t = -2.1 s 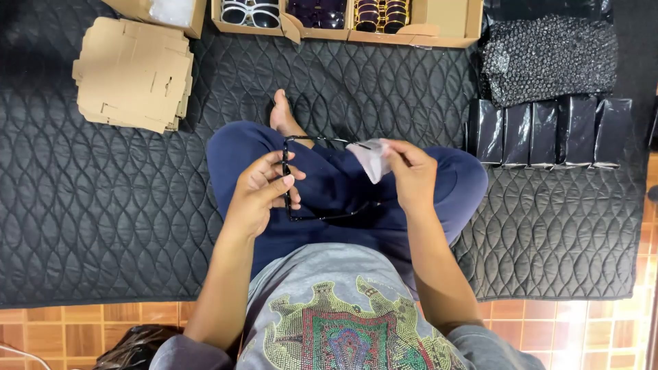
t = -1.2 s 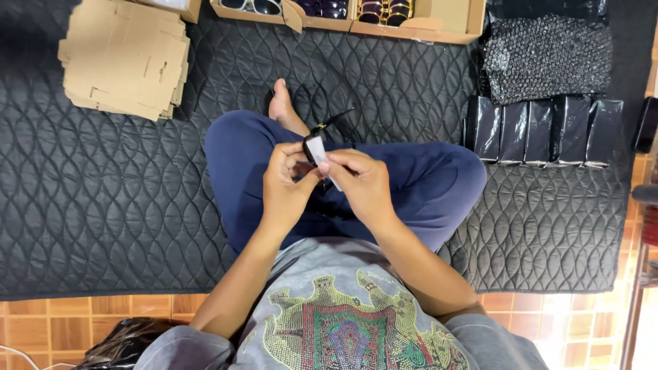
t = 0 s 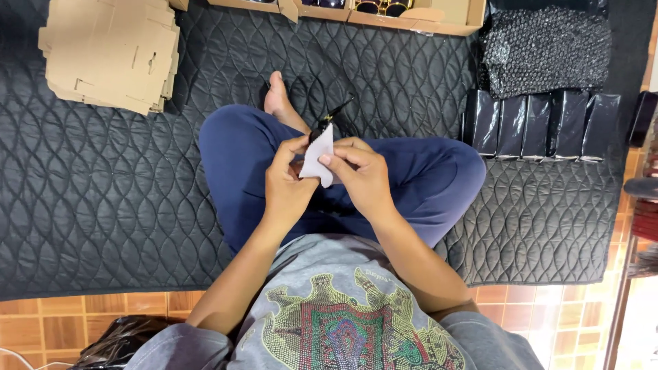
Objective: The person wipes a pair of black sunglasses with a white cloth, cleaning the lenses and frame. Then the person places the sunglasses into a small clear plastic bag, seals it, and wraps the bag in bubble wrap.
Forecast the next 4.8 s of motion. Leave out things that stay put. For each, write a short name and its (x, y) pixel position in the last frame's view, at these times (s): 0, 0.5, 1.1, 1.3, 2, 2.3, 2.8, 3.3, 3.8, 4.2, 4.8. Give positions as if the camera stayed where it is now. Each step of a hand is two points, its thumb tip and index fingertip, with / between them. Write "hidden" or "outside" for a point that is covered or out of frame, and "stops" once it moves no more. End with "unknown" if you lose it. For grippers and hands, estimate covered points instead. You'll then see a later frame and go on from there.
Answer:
black sunglasses: (318, 134) (296, 140) (294, 156) (290, 156) (294, 159) (293, 159) (298, 165) (303, 160) (292, 159) (303, 153) (327, 148)
white cleaning cloth: (318, 158) (310, 171) (314, 167) (326, 161) (345, 161) (358, 156) (347, 173) (349, 168) (385, 132) (350, 157) (377, 143)
left hand: (317, 167)/(308, 135) (301, 141)/(309, 134) (276, 139)/(286, 131) (254, 131)/(266, 124) (248, 138)/(264, 124) (247, 140)/(262, 126) (255, 139)/(271, 129) (308, 161)/(291, 130) (305, 163)/(276, 126) (317, 156)/(280, 128) (322, 169)/(302, 142)
right hand: (322, 157)/(324, 156) (321, 165)/(318, 164) (326, 165)/(324, 164) (334, 163)/(333, 164) (353, 161)/(346, 158) (369, 153)/(360, 154) (335, 173)/(334, 157) (343, 162)/(339, 156) (384, 126)/(374, 121) (344, 154)/(346, 149) (378, 141)/(385, 139)

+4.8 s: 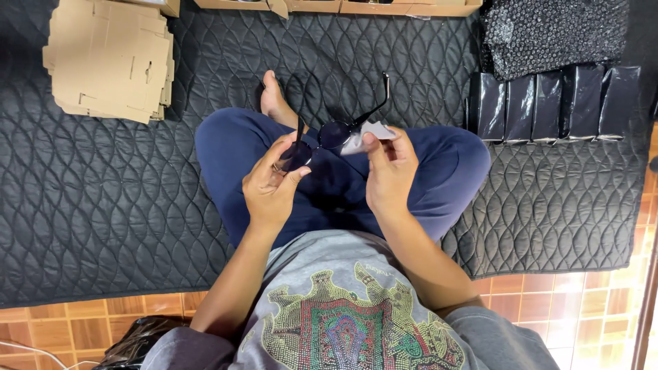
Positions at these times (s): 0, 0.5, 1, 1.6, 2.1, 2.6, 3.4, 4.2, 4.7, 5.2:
black sunglasses: (316, 146) (313, 155) (316, 153) (310, 148) (307, 152) (302, 145) (315, 160) (300, 148) (326, 153) (339, 143)
white cleaning cloth: (367, 137) (329, 152) (344, 132) (385, 131) (333, 134) (364, 155) (285, 161) (376, 149) (353, 145) (370, 141)
left hand: (312, 167)/(289, 141) (319, 173)/(299, 147) (313, 173)/(294, 149) (304, 171)/(281, 144) (305, 172)/(284, 148) (296, 167)/(274, 143) (305, 175)/(291, 148) (288, 164)/(268, 135) (293, 154)/(312, 156) (305, 160)/(314, 160)
right hand: (368, 135)/(375, 133) (343, 151)/(331, 143) (359, 146)/(354, 140) (385, 141)/(388, 142) (345, 146)/(337, 136) (379, 150)/(368, 145) (294, 177)/(291, 183) (388, 148)/(379, 143) (365, 147)/(354, 131) (370, 131)/(370, 132)

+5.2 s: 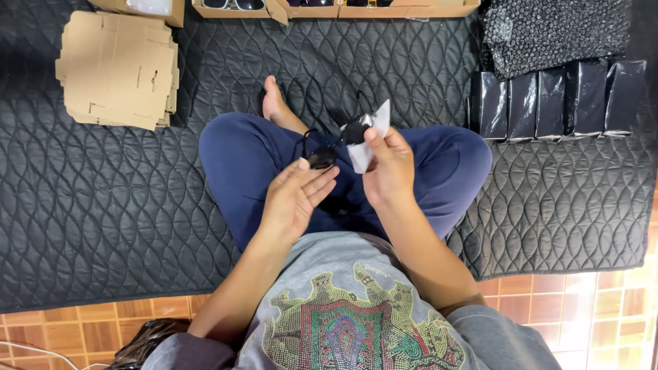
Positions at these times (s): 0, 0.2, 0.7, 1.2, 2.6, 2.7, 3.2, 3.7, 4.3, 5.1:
black sunglasses: (338, 144) (348, 141) (340, 149) (334, 152) (325, 159) (323, 158) (327, 156) (327, 156) (326, 158) (318, 159)
white cleaning cloth: (369, 141) (374, 143) (371, 144) (367, 122) (343, 144) (341, 150) (404, 136) (352, 154) (347, 130) (330, 153)
left hand: (306, 161)/(314, 161) (328, 175)/(296, 144) (333, 178)/(317, 150) (329, 181)/(313, 150) (321, 185)/(308, 153) (319, 185)/(306, 153) (319, 187)/(306, 154) (320, 186)/(307, 154) (321, 188)/(308, 156) (316, 187)/(302, 155)
right hand: (369, 131)/(369, 132) (377, 126)/(376, 129) (372, 133)/(369, 134) (373, 135)/(367, 145) (345, 157)/(344, 151) (346, 161)/(347, 156) (411, 132)/(411, 127) (369, 156)/(357, 158) (368, 136)/(354, 134) (352, 149)/(335, 156)

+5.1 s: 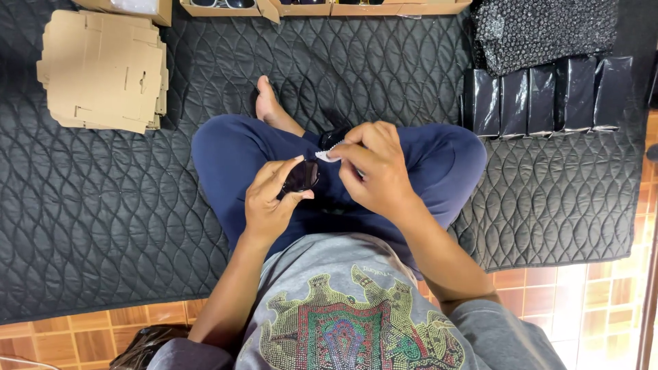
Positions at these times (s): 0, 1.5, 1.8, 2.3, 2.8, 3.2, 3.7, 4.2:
white cleaning cloth: (328, 155) (338, 156) (346, 125) (346, 133) (338, 146) (342, 143) (382, 129) (371, 142)
right hand: (350, 150)/(333, 158) (354, 155)/(345, 161) (363, 132)/(346, 132) (369, 139)/(352, 136) (354, 158)/(341, 155) (357, 156)/(343, 152) (396, 122)/(392, 115) (388, 132)/(386, 138)

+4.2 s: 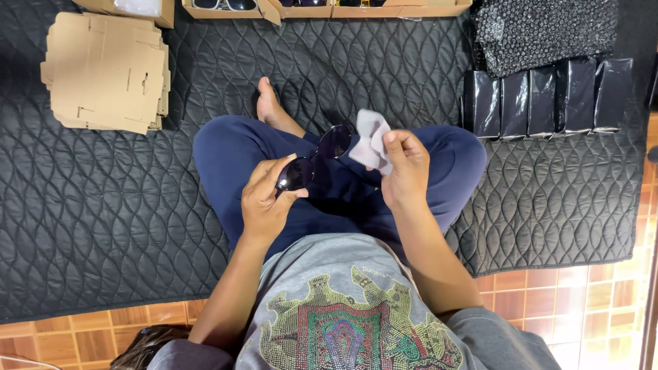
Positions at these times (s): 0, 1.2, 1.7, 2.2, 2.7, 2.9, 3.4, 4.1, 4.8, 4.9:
black sunglasses: (316, 156) (310, 166) (311, 160) (314, 160) (313, 160) (306, 168) (304, 166) (309, 160) (296, 183) (334, 135)
white cleaning cloth: (371, 142) (335, 139) (337, 135) (338, 127) (341, 138) (325, 136) (327, 139) (335, 144) (307, 151) (290, 167)
right hand: (388, 132)/(386, 139) (349, 162)/(336, 150) (365, 153)/(347, 144) (349, 147)/(339, 138) (354, 154)/(344, 148) (330, 161)/(323, 152) (336, 163)/(327, 152) (345, 157)/(338, 151) (315, 175)/(311, 172) (297, 190)/(290, 186)

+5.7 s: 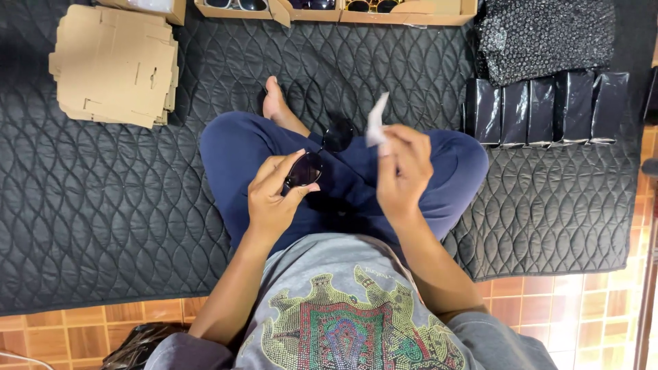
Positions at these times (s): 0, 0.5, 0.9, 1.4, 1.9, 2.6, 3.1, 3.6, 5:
black sunglasses: (321, 151) (323, 160) (323, 159) (335, 177) (340, 183) (320, 148) (321, 129) (323, 128) (324, 125)
white cleaning cloth: (376, 121) (347, 134) (378, 142) (367, 163) (361, 171) (356, 149) (358, 131) (377, 97) (369, 82)
left hand: (317, 182)/(300, 152) (318, 189)/(304, 157) (315, 189)/(299, 159) (321, 201)/(317, 177) (312, 186)/(318, 179) (309, 141)/(294, 128) (319, 119)/(302, 103) (320, 121)/(307, 99) (336, 141)/(335, 103)
right hand: (389, 145)/(378, 140) (359, 153)/(353, 140) (396, 152)/(385, 154) (401, 160)/(388, 159) (378, 161)/(384, 158) (380, 145)/(380, 149) (365, 129)/(380, 122) (392, 79)/(399, 80) (382, 81)/(376, 81)

